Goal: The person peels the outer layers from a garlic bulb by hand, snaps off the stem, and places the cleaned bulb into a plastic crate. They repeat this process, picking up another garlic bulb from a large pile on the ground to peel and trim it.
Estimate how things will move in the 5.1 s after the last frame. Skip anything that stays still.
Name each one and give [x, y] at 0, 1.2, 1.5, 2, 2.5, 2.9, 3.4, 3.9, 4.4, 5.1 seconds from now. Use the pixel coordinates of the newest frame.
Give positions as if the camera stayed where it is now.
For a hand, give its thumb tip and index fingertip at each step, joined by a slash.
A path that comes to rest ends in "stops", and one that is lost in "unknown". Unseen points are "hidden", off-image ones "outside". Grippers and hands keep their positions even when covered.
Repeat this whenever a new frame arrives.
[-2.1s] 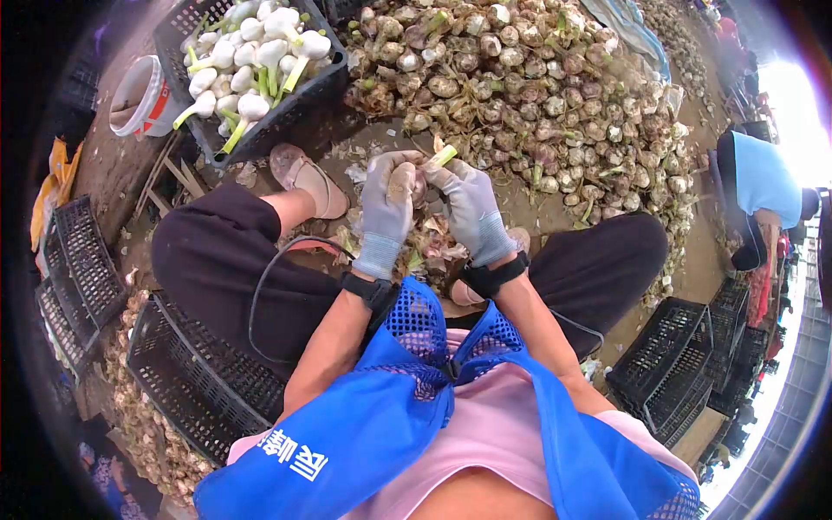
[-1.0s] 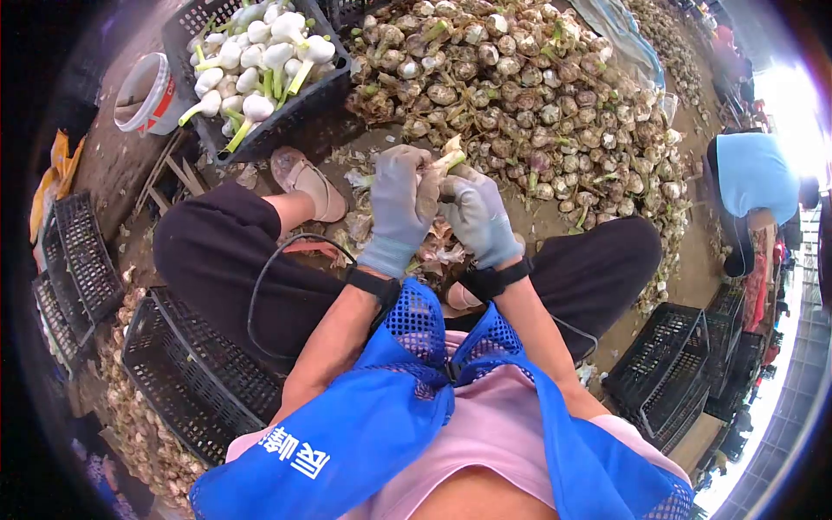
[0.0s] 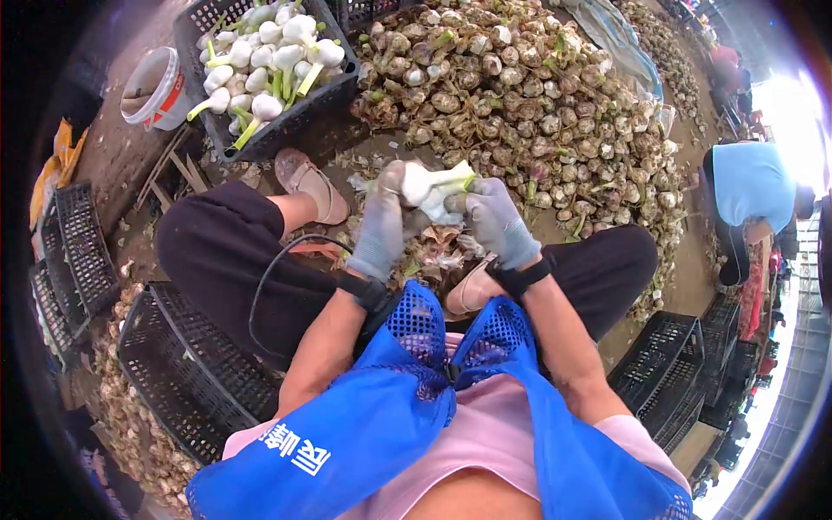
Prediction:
garlic bulb with stem: [416, 183] [429, 193] [418, 191] [395, 188] [373, 63] hidden hidden hidden hidden hidden
garlic bulb with stem: hidden hidden hidden hidden hidden hidden [424, 152] [426, 166] [423, 166] [430, 169]
left hand: [401, 164]/[423, 166] [415, 165]/[419, 181] [393, 170]/[407, 172] [363, 160]/[382, 167] [369, 176]/[380, 175] [394, 172]/[406, 176] [420, 156]/[425, 143] [436, 184]/[423, 145] [423, 172]/[421, 149] [433, 175]/[429, 152]
right hand: [451, 203]/[441, 200] [438, 213]/[452, 207] [436, 214]/[435, 212] [425, 232]/[419, 216] [393, 79]/[378, 68] [536, 101]/[544, 93] [463, 147]/[453, 138] [457, 160]/[449, 162] [455, 161]/[447, 166] [463, 162]/[453, 164]

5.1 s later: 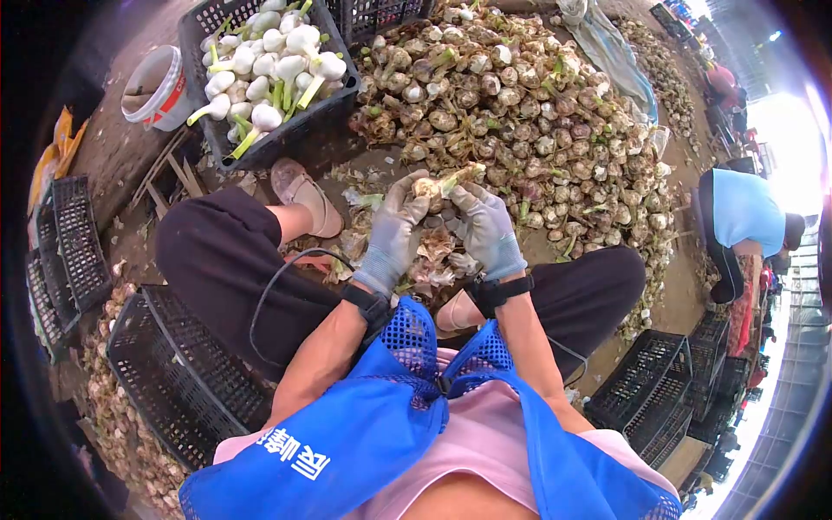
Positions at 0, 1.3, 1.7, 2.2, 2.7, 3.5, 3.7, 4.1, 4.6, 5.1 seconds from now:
garlic bulb with stem: [426, 191] [432, 210] [423, 207] [423, 204] [410, 207] [431, 225] [416, 56] hidden hidden hidden
left hand: [430, 197]/[426, 173] [418, 183]/[423, 183] [419, 183]/[426, 185] [401, 183]/[406, 184] [384, 182]/[409, 178] [378, 197]/[389, 199] [386, 197]/[392, 197] [403, 195]/[412, 196] [406, 185]/[422, 176] [421, 186]/[427, 180]
right hand: [460, 186]/[449, 187] [457, 214]/[451, 206] [453, 208]/[446, 199] [427, 217]/[434, 190] [462, 207]/[460, 182] [425, 215]/[418, 210] [433, 69]/[425, 61] [482, 143]/[498, 142] [467, 190]/[459, 177] [449, 187]/[435, 189]

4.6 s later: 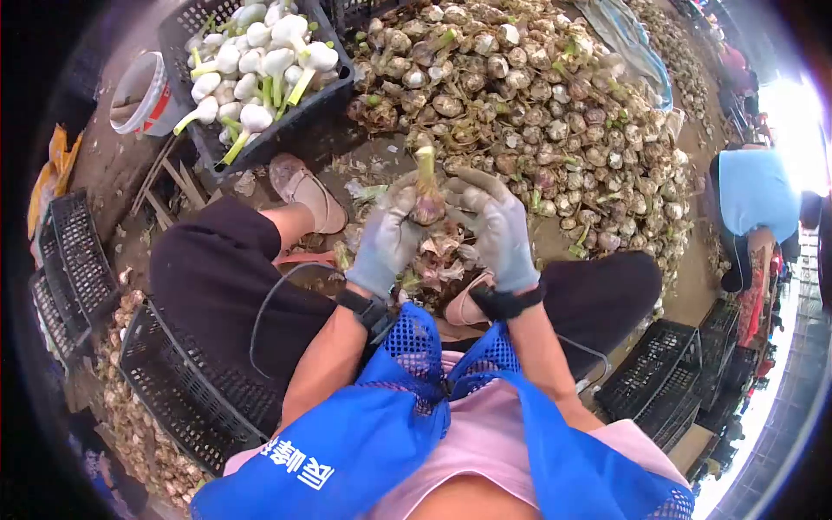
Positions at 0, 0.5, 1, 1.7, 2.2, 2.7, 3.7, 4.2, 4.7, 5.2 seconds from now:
garlic bulb with stem: [426, 204] [433, 212] [419, 215] [415, 221] [421, 226] [420, 218] [429, 221] [439, 227] [429, 227] [413, 204]
left hand: [407, 187]/[425, 174] [423, 190]/[429, 180] [407, 184]/[416, 189] [396, 186]/[423, 197] [408, 194]/[424, 200] [404, 190]/[426, 201] [417, 193]/[420, 194] [449, 205]/[443, 203] [426, 196]/[427, 200] [388, 187]/[395, 187]
right hand: [474, 192]/[464, 176] [453, 192]/[438, 193] [433, 199]/[426, 195] [448, 213]/[443, 211] [445, 214]/[434, 211] [447, 216]/[443, 213] [448, 212]/[447, 202] [479, 189]/[482, 188] [453, 218]/[454, 192] [463, 204]/[454, 181]

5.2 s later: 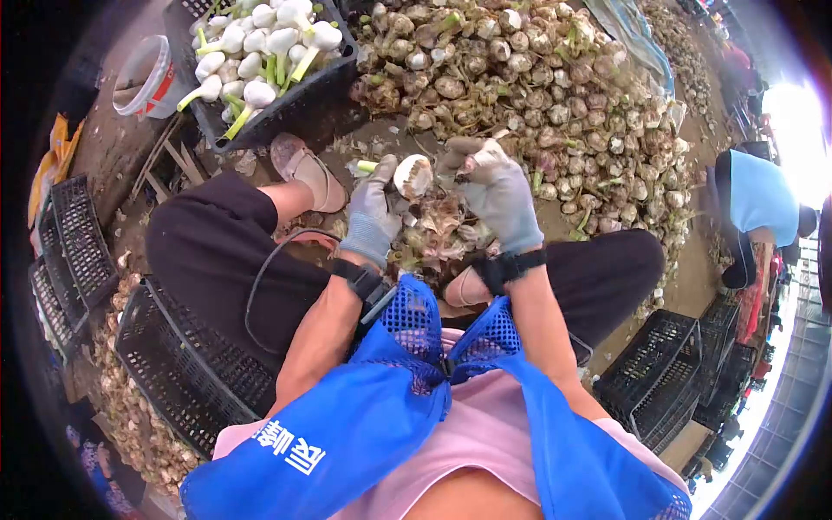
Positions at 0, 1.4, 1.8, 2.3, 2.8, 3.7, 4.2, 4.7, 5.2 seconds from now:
garlic bulb with stem: [413, 177] [405, 178] [395, 178] outside hidden hidden hidden hidden hidden
garlic bulb with split stem: hidden hidden hidden hidden [520, 108] [431, 183] [425, 187] [423, 178] [422, 171]
left hand: [389, 159]/[396, 159] [382, 162]/[387, 162] [369, 164]/[381, 158] [373, 156]/[386, 161] [410, 162]/[423, 161] [427, 172]/[428, 162] [411, 167]/[417, 165] [396, 155]/[410, 166] [400, 162]/[409, 157]
right hand: [464, 173]/[455, 151] [425, 194]/[433, 188] [447, 205]/[453, 191] [387, 44]/[381, 40] [519, 106]/[525, 98] [452, 173]/[443, 170] [448, 192]/[439, 183] [445, 190]/[435, 170] [442, 185]/[437, 161]

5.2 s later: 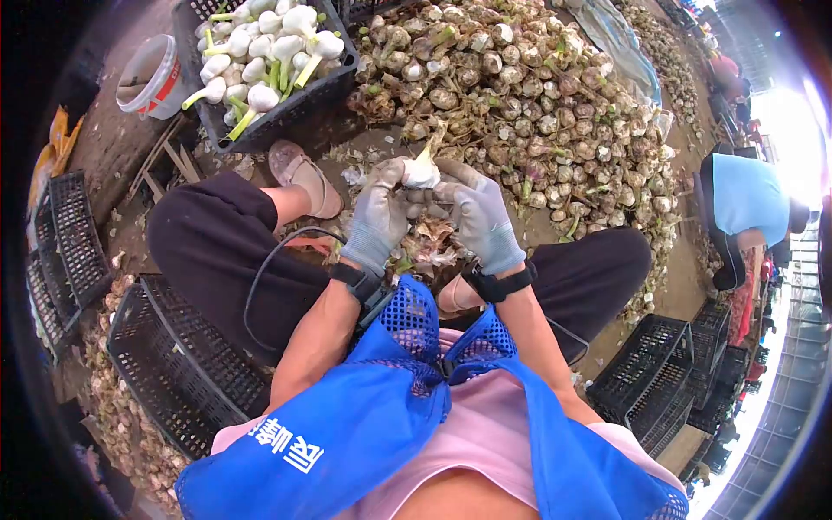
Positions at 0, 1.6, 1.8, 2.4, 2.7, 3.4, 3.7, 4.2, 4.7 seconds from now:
garlic bulb with split stem: [420, 173] [405, 176] [411, 173] [725, 350] hidden hidden hidden hidden hidden
brown and pink garlic bulb: hidden hidden hidden hidden hidden [455, 151] [416, 158] [433, 176] [430, 183]
left hand: [399, 164]/[407, 161] [383, 145]/[412, 145] [390, 153]/[416, 150] [390, 173]/[411, 182] [408, 177]/[419, 186] [414, 170]/[428, 170] [410, 159]/[419, 148] [417, 166]/[440, 159] [417, 167]/[434, 161]
right hand: [439, 186]/[434, 164] [476, 206]/[477, 203] [450, 180]/[444, 162] [729, 343]/[728, 346] [711, 237]/[714, 227] [452, 153]/[460, 146] [445, 176]/[445, 159] [461, 172]/[451, 168] [447, 171]/[440, 167]

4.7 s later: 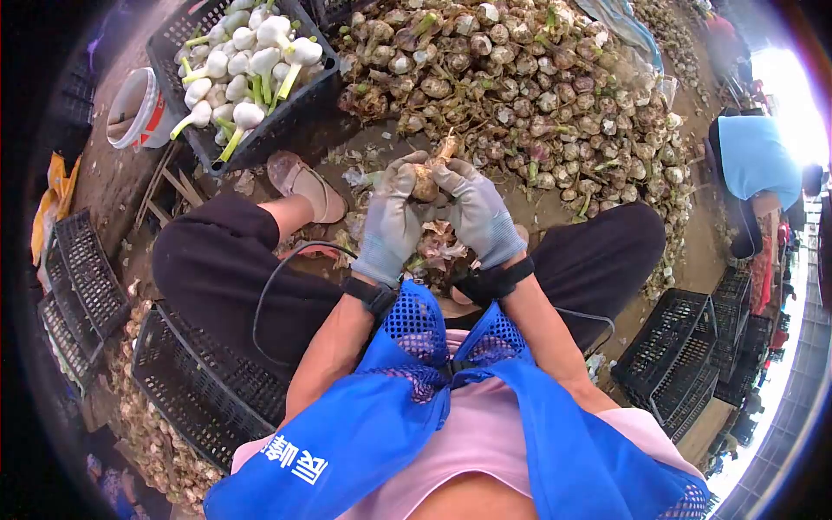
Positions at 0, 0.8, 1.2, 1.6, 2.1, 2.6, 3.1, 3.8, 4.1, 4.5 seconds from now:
brown and pink garlic bulb: [424, 182] [424, 175] [425, 193] [412, 180] [428, 188] [413, 183] [412, 181] [426, 194] [448, 180] [447, 173]
left hand: [408, 168]/[425, 158] [411, 163]/[421, 153] [410, 174]/[416, 168] [391, 160]/[421, 160] [422, 172]/[425, 159] [381, 157]/[409, 161] [397, 170]/[413, 162] [410, 177]/[428, 183] [411, 171]/[430, 162] [421, 190]/[429, 162]
right hand: [441, 168]/[434, 163] [444, 171]/[440, 158] [445, 190]/[435, 178] [463, 193]/[450, 183] [443, 193]/[443, 192] [445, 194]/[444, 189] [474, 191]/[466, 185] [452, 177]/[454, 172] [474, 178]/[464, 175] [475, 183]/[465, 178]

